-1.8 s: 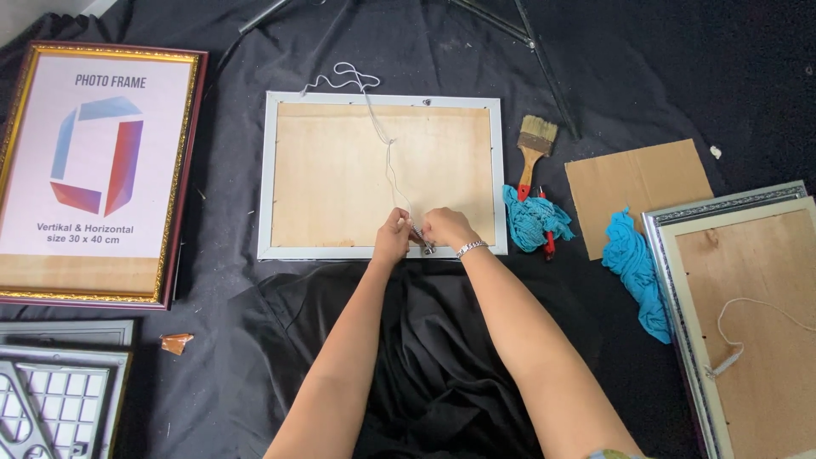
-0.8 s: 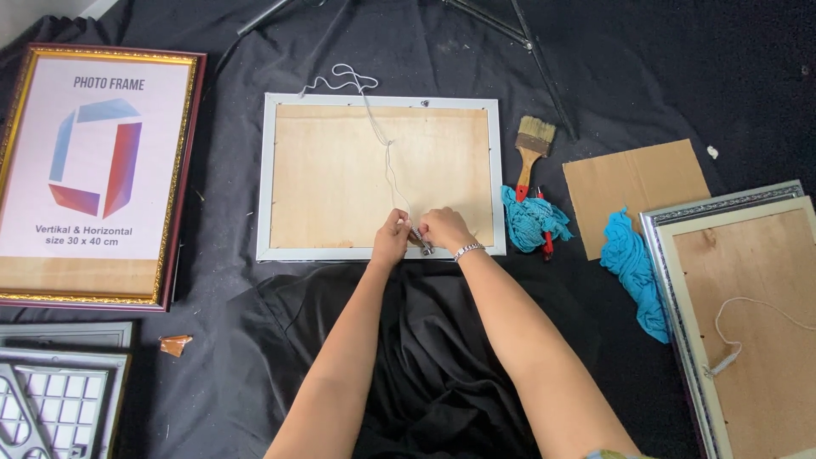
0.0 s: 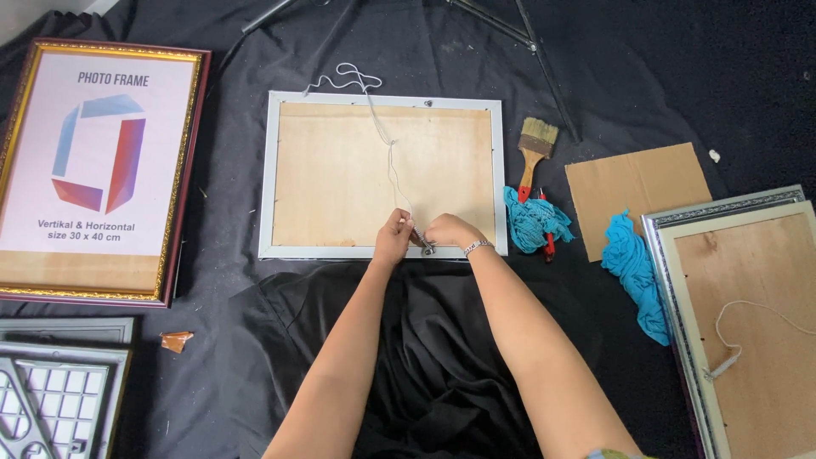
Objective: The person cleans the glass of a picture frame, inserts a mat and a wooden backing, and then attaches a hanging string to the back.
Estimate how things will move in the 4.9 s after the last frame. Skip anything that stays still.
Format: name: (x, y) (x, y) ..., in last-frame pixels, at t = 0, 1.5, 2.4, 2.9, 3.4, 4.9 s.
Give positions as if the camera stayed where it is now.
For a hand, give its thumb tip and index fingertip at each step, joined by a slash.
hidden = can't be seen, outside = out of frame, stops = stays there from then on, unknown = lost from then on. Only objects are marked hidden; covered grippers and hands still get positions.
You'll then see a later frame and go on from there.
right hand: (424, 240)/(427, 238) (440, 231)/(449, 236) (428, 238)/(425, 237) (424, 239)/(425, 234) (424, 242)/(428, 240) (436, 244)/(450, 249)

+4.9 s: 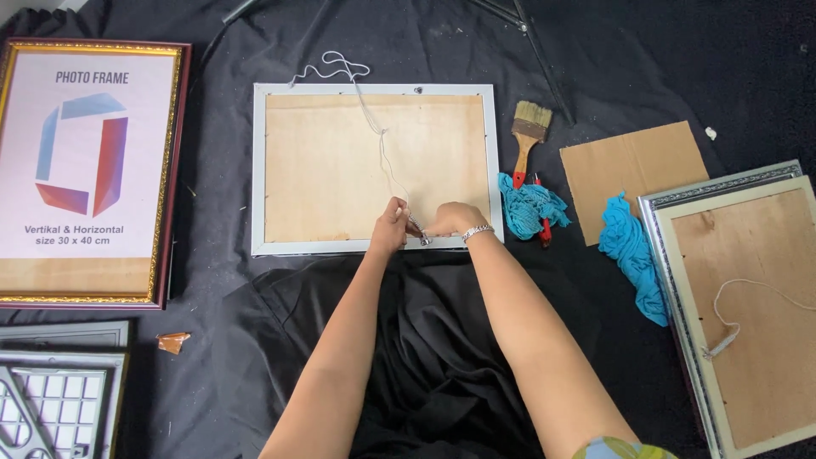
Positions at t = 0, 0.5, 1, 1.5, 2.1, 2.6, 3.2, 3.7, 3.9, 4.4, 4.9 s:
right hand: (432, 236)/(446, 240) (411, 236)/(421, 226) (418, 235)/(425, 235) (417, 229)/(419, 230) (417, 225)/(418, 223) (418, 222)/(425, 214) (407, 237)/(418, 231) (419, 228)/(428, 227) (406, 225)/(423, 230) (415, 234)/(419, 227) (419, 223)/(422, 221)

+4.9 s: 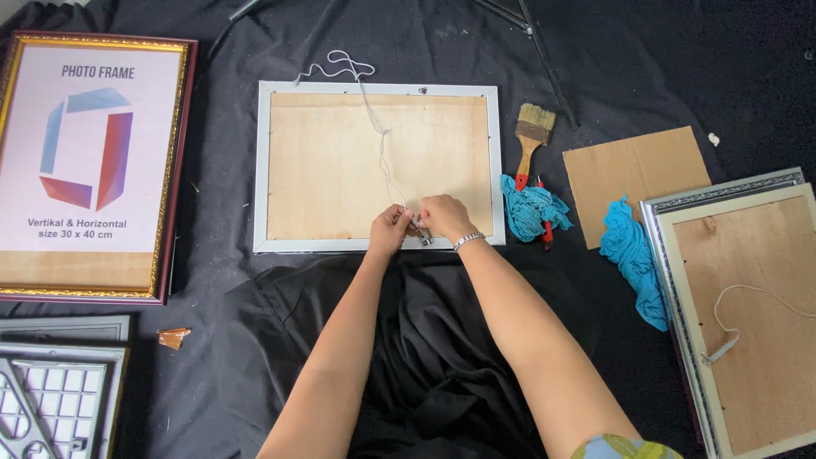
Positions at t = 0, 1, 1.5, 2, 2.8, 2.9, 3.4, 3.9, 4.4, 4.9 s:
right hand: (420, 223)/(424, 221) (422, 227)/(426, 227) (422, 221)/(423, 221) (419, 224)/(421, 223) (409, 244)/(419, 234) (411, 242)/(421, 232) (426, 225)/(429, 228) (421, 228)/(421, 225) (411, 244)/(423, 236) (424, 229)/(425, 229)

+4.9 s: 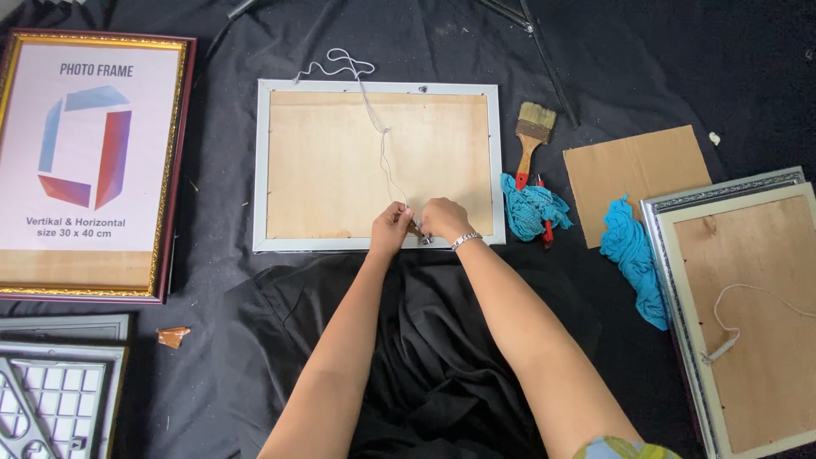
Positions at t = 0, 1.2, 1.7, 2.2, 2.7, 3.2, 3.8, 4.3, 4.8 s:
left hand: (412, 210)/(413, 216) (428, 236)/(425, 232) (427, 234)/(425, 231) (424, 234)/(424, 231) (424, 233)/(422, 231) (424, 238)/(424, 232) (428, 235)/(423, 234) (424, 234)/(420, 232) (420, 232)/(418, 230)

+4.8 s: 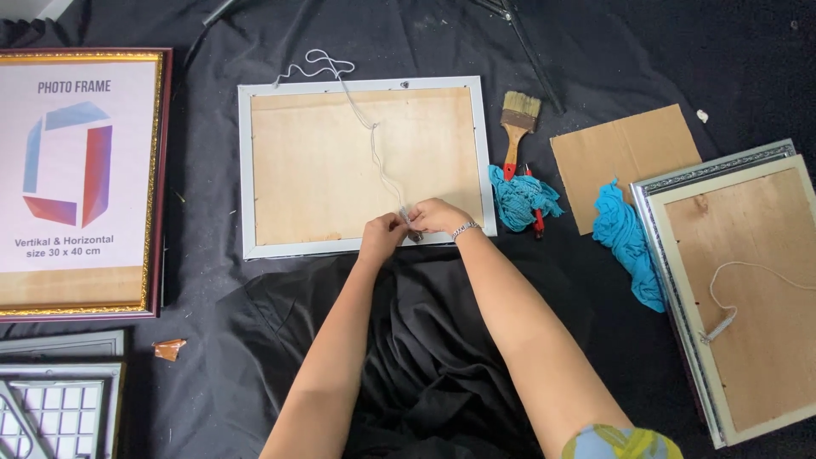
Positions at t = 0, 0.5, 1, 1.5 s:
left hand: (407, 228)/(405, 226) (404, 227)/(404, 227) (399, 201)/(398, 200) (394, 194)/(394, 199)
right hand: (407, 228)/(408, 219) (408, 231)/(403, 218) (400, 227)/(405, 217) (396, 207)/(403, 217)

